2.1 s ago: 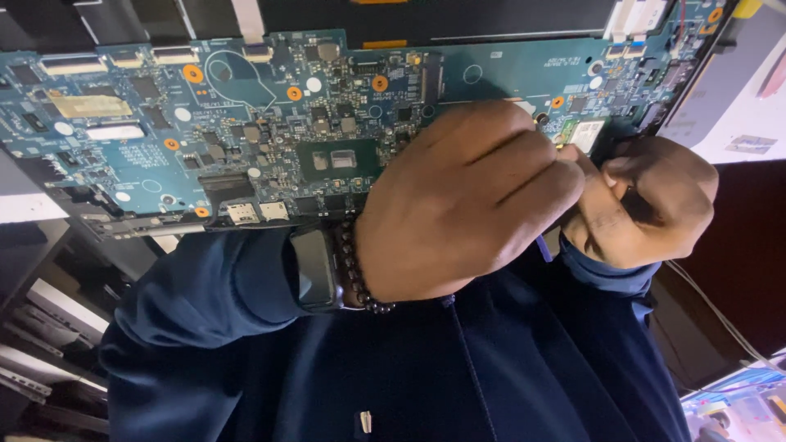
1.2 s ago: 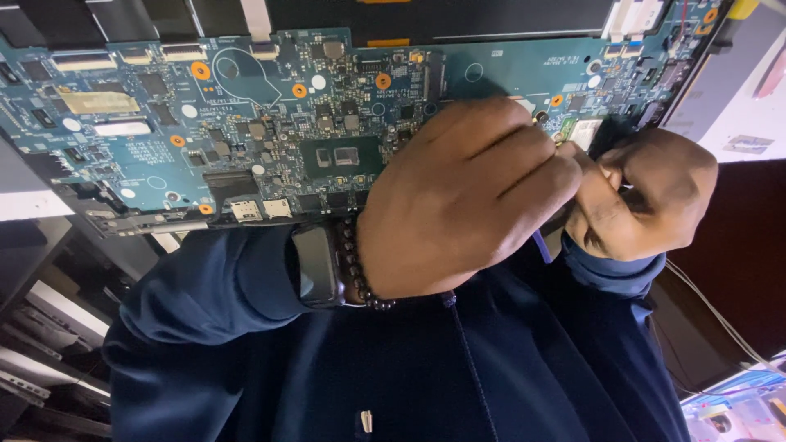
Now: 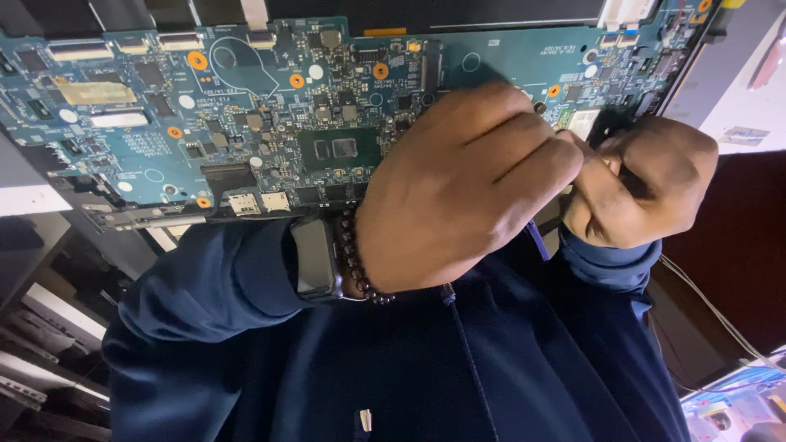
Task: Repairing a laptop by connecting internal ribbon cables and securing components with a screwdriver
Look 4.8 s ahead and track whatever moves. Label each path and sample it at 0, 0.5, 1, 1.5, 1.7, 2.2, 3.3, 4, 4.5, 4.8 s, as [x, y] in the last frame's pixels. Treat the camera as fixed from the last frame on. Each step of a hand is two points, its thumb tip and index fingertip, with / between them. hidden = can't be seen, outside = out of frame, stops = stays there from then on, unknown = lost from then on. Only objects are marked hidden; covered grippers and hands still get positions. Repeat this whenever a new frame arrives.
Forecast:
left hand: [566, 154]/[560, 159] [557, 153]/[560, 168] [554, 150]/[555, 169] [552, 153]/[547, 176] [555, 143]/[555, 157] [561, 150]/[549, 159] [487, 143]/[508, 153] [506, 142]/[499, 158] [517, 127]/[497, 160] [525, 146]/[511, 185]
right hand: [578, 144]/[565, 147] [600, 144]/[571, 147] [619, 150]/[575, 148] [607, 154]/[570, 155] [608, 152]/[566, 153] [597, 153]/[558, 147] [629, 158]/[635, 152] [625, 162]/[645, 153] [628, 156]/[634, 143] [625, 158]/[647, 153]

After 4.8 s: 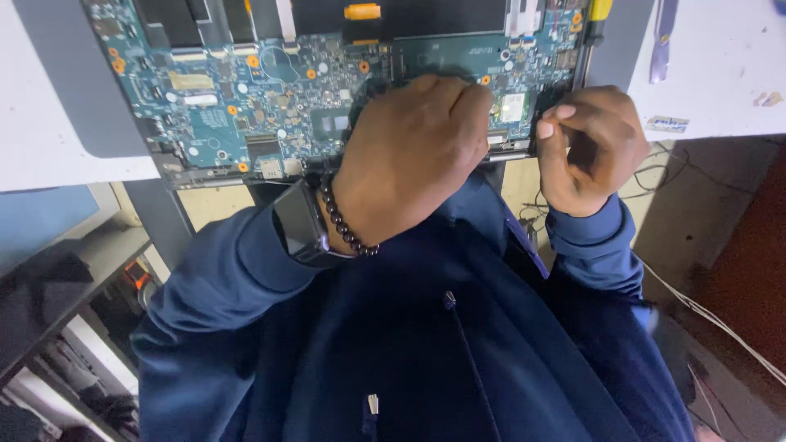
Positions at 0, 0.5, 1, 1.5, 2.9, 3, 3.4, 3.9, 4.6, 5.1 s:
left hand: [471, 109]/[461, 134] [466, 112]/[457, 126] [463, 111]/[454, 128] [459, 108]/[454, 130] [462, 117]/[461, 127] [460, 118]/[460, 127] [456, 114]/[456, 128] [463, 108]/[463, 114] [458, 111]/[459, 131] [446, 116]/[445, 137]
right hand: [553, 119]/[567, 112] [546, 113]/[560, 105] [540, 100]/[510, 99] [526, 101]/[507, 104] [519, 135]/[508, 104] [515, 128]/[506, 107] [513, 127]/[505, 107] [511, 134]/[504, 109] [531, 131]/[507, 110] [508, 133]/[502, 108]

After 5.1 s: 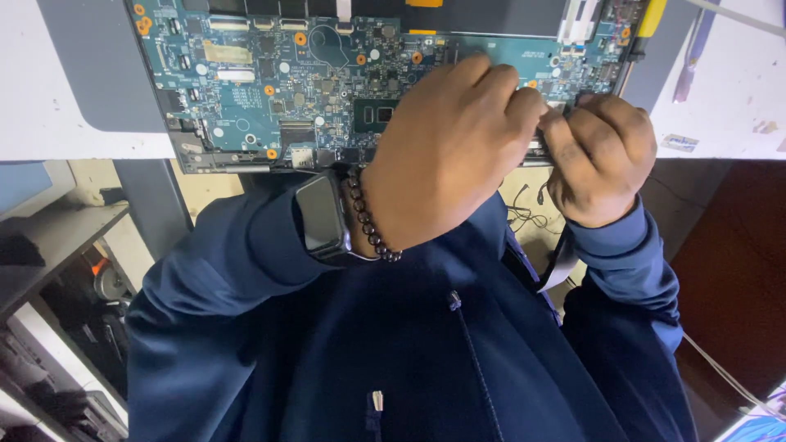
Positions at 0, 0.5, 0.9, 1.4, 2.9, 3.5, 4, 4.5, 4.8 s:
thin white antenna wire: hidden hidden [522, 170] [544, 172] [533, 171] [509, 176] [507, 176] [509, 175] [500, 172]
left hand: [499, 115]/[501, 136] [536, 117]/[519, 130] [544, 120]/[531, 118] [591, 127]/[568, 111] [567, 106]/[544, 116] [562, 117]/[549, 107] [553, 125]/[549, 108] [554, 126]/[549, 103] [538, 124]/[536, 107]
right hand: [557, 138]/[550, 112] [621, 109]/[617, 111] [631, 110]/[620, 107] [629, 109]/[624, 105] [626, 107]/[621, 102] [623, 104]/[619, 103] [626, 108]/[623, 105] [673, 115]/[671, 111] [667, 115]/[666, 111]

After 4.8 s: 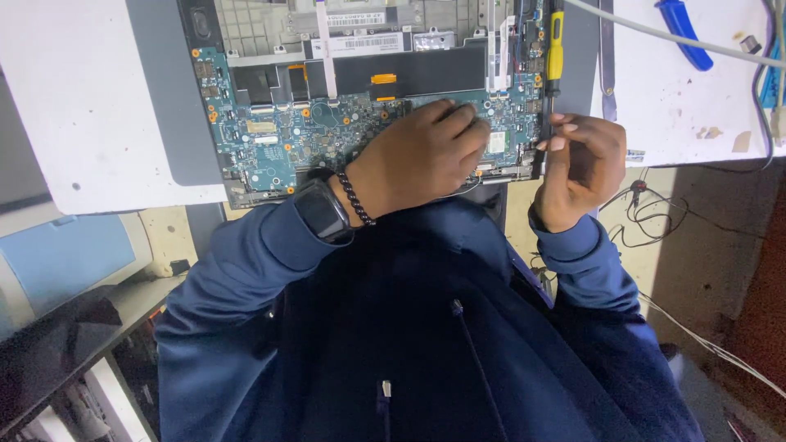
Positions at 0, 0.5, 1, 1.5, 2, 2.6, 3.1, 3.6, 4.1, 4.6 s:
thin white antenna wire: [457, 194] [455, 192] [453, 195] [465, 196] [409, 210] [354, 209] [335, 209] [338, 202] [343, 202] [354, 202]
left hand: [478, 155]/[476, 144] [485, 150]/[480, 138] [473, 152]/[470, 141] [476, 163]/[477, 136] [342, 185]/[320, 131] [309, 211]/[294, 192] [301, 214]/[302, 209] [304, 218]/[308, 204] [315, 209]/[318, 197] [325, 211]/[335, 198]
right hand: [566, 135]/[568, 133] [561, 133]/[564, 131] [560, 135]/[563, 133] [557, 134]/[561, 130] [570, 137]/[592, 129] [408, 228]/[415, 220] [390, 211]/[379, 205] [393, 210]/[384, 199] [396, 213]/[384, 202] [404, 223]/[390, 204]

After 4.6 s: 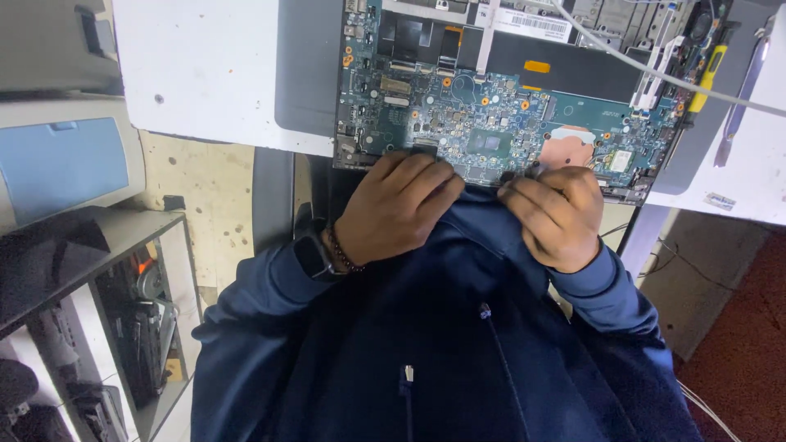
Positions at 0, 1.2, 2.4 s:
thin white antenna wire: [480, 185] [510, 188] [552, 194]
left hand: [454, 189]/[461, 176] [474, 181]/[480, 182] [520, 186]/[514, 187]
right hand: [522, 219]/[502, 194] [555, 220]/[531, 199] [570, 222]/[576, 219]

